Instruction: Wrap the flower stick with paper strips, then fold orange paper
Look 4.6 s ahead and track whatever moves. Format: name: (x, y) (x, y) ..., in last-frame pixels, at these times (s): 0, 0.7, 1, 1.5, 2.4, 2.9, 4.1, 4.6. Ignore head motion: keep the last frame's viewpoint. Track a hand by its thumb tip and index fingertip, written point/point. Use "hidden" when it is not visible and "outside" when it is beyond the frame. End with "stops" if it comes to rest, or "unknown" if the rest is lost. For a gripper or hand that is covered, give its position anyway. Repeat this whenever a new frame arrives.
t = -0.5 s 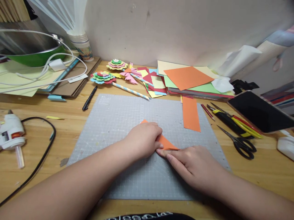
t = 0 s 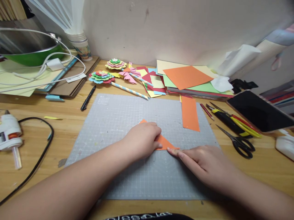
orange paper folded into a triangle: (148, 138) (148, 137) (147, 137) (146, 136) (150, 136) (154, 140) (157, 133) (153, 134)
left hand: (161, 146)/(155, 143) (148, 146)/(142, 148) (143, 143)/(142, 146) (145, 149)/(142, 152) (149, 145)/(144, 151) (152, 146)/(144, 154) (147, 141)/(154, 142) (147, 143)/(151, 146)
right hand: (178, 153)/(178, 163) (180, 156)/(172, 153) (168, 169)/(153, 157) (157, 149)/(157, 155) (158, 150)/(156, 150) (163, 150)/(168, 158) (169, 141)/(167, 146) (169, 141)/(172, 150)

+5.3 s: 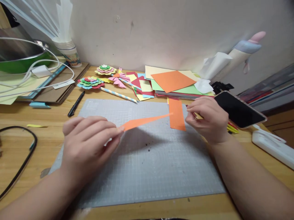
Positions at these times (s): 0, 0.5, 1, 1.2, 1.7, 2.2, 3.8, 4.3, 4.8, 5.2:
orange paper folded into a triangle: (135, 123) (127, 109) (129, 111) (129, 111) (128, 112) (120, 109) (134, 131) (136, 133) (138, 135) (137, 136)
left hand: (119, 133)/(122, 136) (108, 118)/(109, 119) (113, 119)/(112, 119) (112, 118)/(111, 117) (114, 119)/(110, 118) (108, 116)/(105, 115) (94, 110)/(93, 108) (134, 153)/(140, 149) (123, 145)/(123, 148) (124, 147)/(124, 151)
right hand: (188, 113)/(187, 117) (161, 129)/(156, 130) (160, 127)/(155, 127) (160, 126)/(155, 127) (157, 128)/(151, 127) (146, 159)/(142, 134) (154, 139)/(150, 131) (155, 141)/(152, 137) (157, 142)/(155, 137) (145, 147)/(143, 148)

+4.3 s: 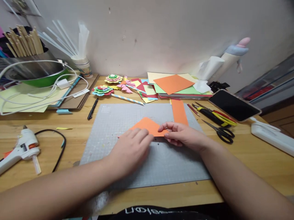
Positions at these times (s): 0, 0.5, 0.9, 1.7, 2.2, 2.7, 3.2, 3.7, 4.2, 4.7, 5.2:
orange paper folded into a triangle: (147, 128) (148, 130) (147, 132) (146, 136) (146, 135) stops
left hand: (147, 145)/(151, 141) (136, 139)/(136, 142) (138, 141)/(137, 145) (143, 145)/(141, 149) (143, 143)/(139, 147) (143, 141)/(141, 146) (149, 140)/(144, 145) (149, 141)/(144, 145) (150, 141)/(144, 145) (149, 144)/(158, 146) (151, 145)/(158, 146)
right hand: (163, 134)/(160, 132) (164, 135)/(163, 132) (155, 140)/(153, 142) (153, 145)/(152, 148) (153, 143)/(158, 146) (154, 142)/(159, 145) (165, 143)/(166, 146) (167, 143)/(167, 146) (166, 140)/(170, 145) (163, 140)/(171, 144) (169, 139)/(173, 144)

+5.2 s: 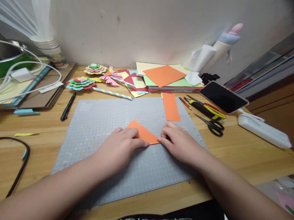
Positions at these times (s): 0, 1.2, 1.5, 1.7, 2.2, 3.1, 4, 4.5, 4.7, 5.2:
left hand: (141, 146)/(149, 147) (142, 145)/(148, 146) (137, 144)/(136, 147) (126, 148)/(124, 151) (124, 148)/(122, 153) (115, 146)/(108, 153) (114, 146)/(103, 154) (106, 144)/(97, 146) (106, 145)/(98, 146) (105, 142)/(99, 145)
right hand: (160, 138)/(165, 143) (167, 152)/(159, 146) (155, 163)/(143, 150) (155, 162)/(141, 146) (147, 166)/(133, 151) (142, 161)/(127, 148) (138, 163)/(125, 150) (134, 156)/(127, 154) (134, 157)/(125, 153) (118, 157)/(111, 155)

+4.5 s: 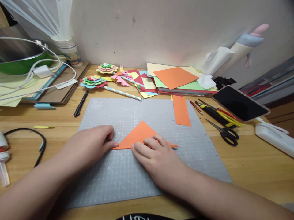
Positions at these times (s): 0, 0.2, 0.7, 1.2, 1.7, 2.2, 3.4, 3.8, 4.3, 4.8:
orange paper folded into a triangle: (143, 137) (142, 137) (143, 137) (143, 137) (143, 136) (143, 137) (151, 131) (137, 129) (142, 135) (145, 138)
left hand: (115, 143)/(106, 143) (115, 143)/(108, 144) (114, 140)/(108, 143) (114, 140)/(111, 146) (118, 145)/(114, 147) (116, 146)/(112, 148) (130, 140)/(134, 139) (142, 140)/(144, 139) (149, 175)/(145, 179) (134, 147)/(134, 150)
right hand: (143, 157)/(135, 154) (142, 158)/(133, 153) (127, 156)/(119, 154) (124, 163)/(113, 147) (122, 161)/(121, 147) (167, 150)/(157, 149) (195, 137)/(193, 127) (148, 153)/(143, 150) (160, 147)/(154, 148) (160, 148)/(154, 153)

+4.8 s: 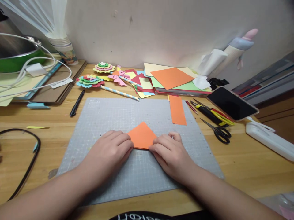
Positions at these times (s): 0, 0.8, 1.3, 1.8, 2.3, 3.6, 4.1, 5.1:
left hand: (132, 147)/(131, 150) (135, 149)/(133, 152) (134, 147)/(131, 151) (135, 148)/(134, 151) (148, 147)/(144, 150) (149, 145)/(144, 150) (153, 145)/(144, 149) (152, 144)/(139, 146)
right hand: (157, 147)/(151, 152) (149, 148)/(148, 151) (156, 149)/(156, 153) (157, 147)/(157, 150) (167, 150)/(166, 152) (167, 146)/(168, 150) (166, 144)/(170, 150) (167, 167)/(156, 149)

